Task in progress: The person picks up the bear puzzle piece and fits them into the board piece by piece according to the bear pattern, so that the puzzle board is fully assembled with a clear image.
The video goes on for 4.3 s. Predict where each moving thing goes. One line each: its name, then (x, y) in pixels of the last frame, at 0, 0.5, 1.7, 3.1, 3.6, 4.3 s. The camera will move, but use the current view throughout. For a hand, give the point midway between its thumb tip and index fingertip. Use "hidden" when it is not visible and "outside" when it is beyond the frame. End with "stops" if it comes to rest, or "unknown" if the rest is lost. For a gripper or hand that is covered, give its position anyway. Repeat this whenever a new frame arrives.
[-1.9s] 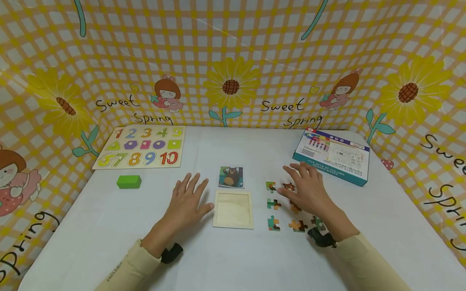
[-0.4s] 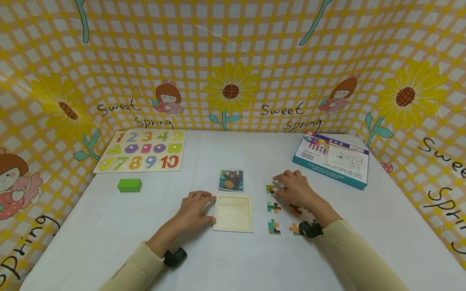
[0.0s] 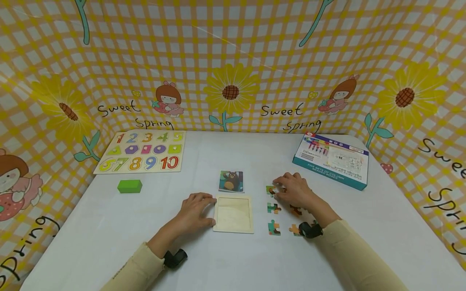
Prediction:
light green corner puzzle piece: (271, 190) (271, 190) (271, 189) (271, 190) (269, 189) (248, 196)
right hand: (286, 188) (286, 189) (286, 191) (285, 191) (284, 189) (265, 195)

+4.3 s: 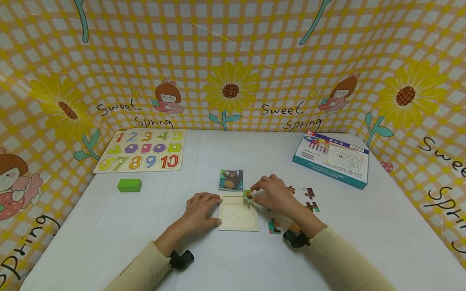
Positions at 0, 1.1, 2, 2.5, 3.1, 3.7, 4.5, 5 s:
light green corner puzzle piece: (248, 195) (228, 201) stops
right hand: (265, 194) (244, 201) (244, 201) (243, 200) (249, 197) (286, 190) (302, 189) (302, 189)

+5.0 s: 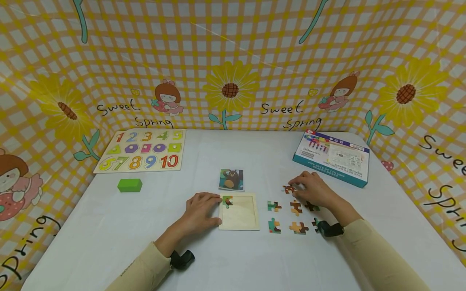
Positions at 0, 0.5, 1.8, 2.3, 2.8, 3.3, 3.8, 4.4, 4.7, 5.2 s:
brown bear face puzzle piece: (289, 189) (289, 189) (265, 195) (244, 201) (237, 200) stops
right hand: (302, 188) (303, 189) (277, 195) (259, 200) (253, 200) stops

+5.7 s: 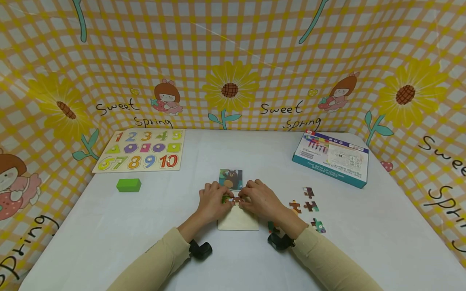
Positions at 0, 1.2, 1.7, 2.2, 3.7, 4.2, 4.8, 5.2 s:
dark purple corner puzzle piece: (309, 192) (309, 192) (309, 192) (309, 192) (308, 192) (293, 192) (255, 201) (250, 200)
right hand: (252, 201) (285, 190) (319, 189) (323, 192) (322, 191) (306, 191) (272, 200) (265, 201)

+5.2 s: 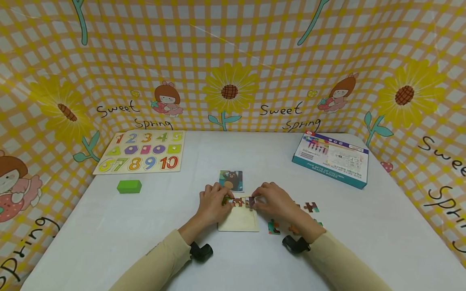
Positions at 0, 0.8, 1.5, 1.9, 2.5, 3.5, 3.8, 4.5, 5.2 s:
left hand: (246, 200) (246, 200) (247, 199) (254, 200) (255, 200) (255, 201) (255, 200) (236, 207) (234, 211)

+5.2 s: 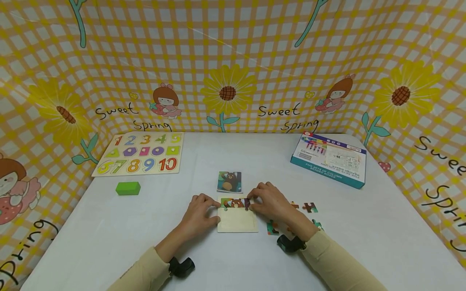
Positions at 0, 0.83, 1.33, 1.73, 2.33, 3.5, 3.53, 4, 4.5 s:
teal and orange edge puzzle piece: hidden (270, 208) (270, 208) (271, 207) (271, 207) (244, 209) (243, 210) (228, 214) (226, 212)
right hand: (261, 202) (276, 199) (284, 205) (285, 207) (285, 207) (259, 207) (258, 208) (244, 210) (241, 210)

